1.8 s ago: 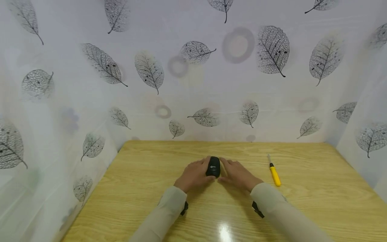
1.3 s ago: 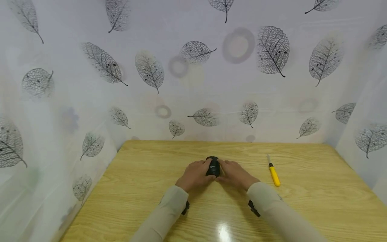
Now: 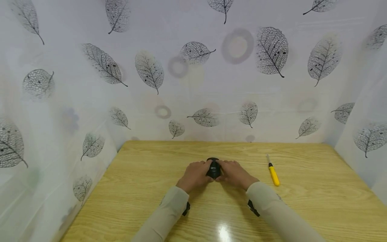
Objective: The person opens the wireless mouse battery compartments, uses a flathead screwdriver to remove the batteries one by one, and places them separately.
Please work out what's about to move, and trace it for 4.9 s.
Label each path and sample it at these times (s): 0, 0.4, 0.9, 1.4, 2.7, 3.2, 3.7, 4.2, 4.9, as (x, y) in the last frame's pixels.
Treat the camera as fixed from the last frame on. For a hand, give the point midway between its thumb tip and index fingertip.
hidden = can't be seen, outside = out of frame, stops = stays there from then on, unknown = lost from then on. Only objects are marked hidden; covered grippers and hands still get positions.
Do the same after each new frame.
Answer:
black wireless mouse: (214, 168) (215, 170) (217, 171) (218, 173) (219, 172) (221, 170) (221, 170) (223, 172) (222, 174)
left hand: (212, 171) (214, 173) (215, 174) (216, 175) (219, 174) (219, 171) (220, 168) (222, 167) (220, 164)
right hand: (217, 171) (218, 173) (219, 174) (221, 175) (222, 174) (223, 173) (225, 172) (225, 170) (223, 168)

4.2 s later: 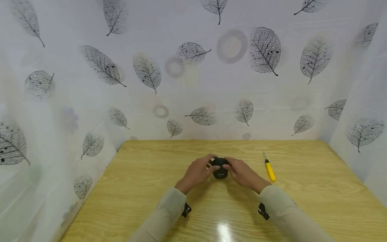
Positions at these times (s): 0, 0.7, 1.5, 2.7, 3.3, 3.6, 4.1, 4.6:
black wireless mouse: (220, 169) (219, 171) (218, 174) stops
left hand: (219, 163) (217, 162) (217, 162) (217, 162) (215, 162) (215, 161) (214, 166) (213, 169)

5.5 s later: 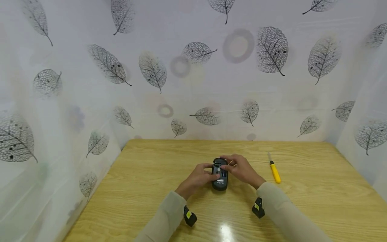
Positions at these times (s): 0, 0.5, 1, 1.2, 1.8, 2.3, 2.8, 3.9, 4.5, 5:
black battery cover: (221, 161) (223, 158) (228, 158) (230, 161) (233, 164) stops
right hand: (221, 162) (222, 159) (227, 158) (229, 160) (232, 164) (234, 164) (234, 165) (242, 160) (260, 162) (272, 167)

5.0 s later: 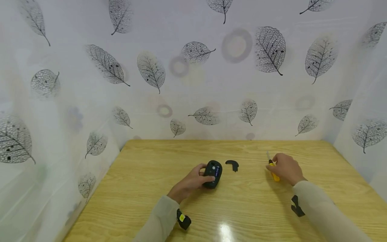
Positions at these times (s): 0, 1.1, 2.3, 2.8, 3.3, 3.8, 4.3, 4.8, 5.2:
yellow-handled screwdriver: (273, 169) (273, 168) (265, 160) (261, 158) (256, 159) (251, 158) (245, 159) (243, 162) (241, 162)
left hand: (213, 172) (210, 173) (209, 168) (208, 168) (208, 168) (208, 167) (208, 166) (210, 167) (210, 168)
right hand: (271, 166) (275, 176) (271, 165) (266, 162) (260, 162) (254, 159) (248, 160) (244, 162) (242, 163)

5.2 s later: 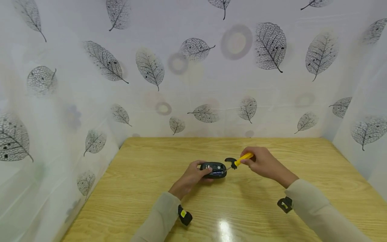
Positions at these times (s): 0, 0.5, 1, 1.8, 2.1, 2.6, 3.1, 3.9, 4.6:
yellow-handled screwdriver: (240, 161) (243, 162) (243, 166) (243, 168) (243, 169) (242, 169) (242, 169) (244, 165) (251, 161)
right hand: (241, 161) (245, 163) (246, 168) (247, 171) (246, 171) (245, 172) (244, 172) (247, 167) (255, 162)

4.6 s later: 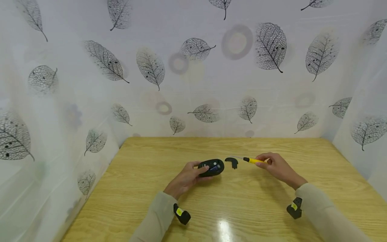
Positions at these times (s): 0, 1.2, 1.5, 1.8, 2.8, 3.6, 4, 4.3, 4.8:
yellow-handled screwdriver: (252, 161) (265, 162) (268, 163) stops
right hand: (255, 162) (268, 170) (270, 171) (271, 172) (268, 166) (242, 160) (231, 163) (224, 165) (221, 168)

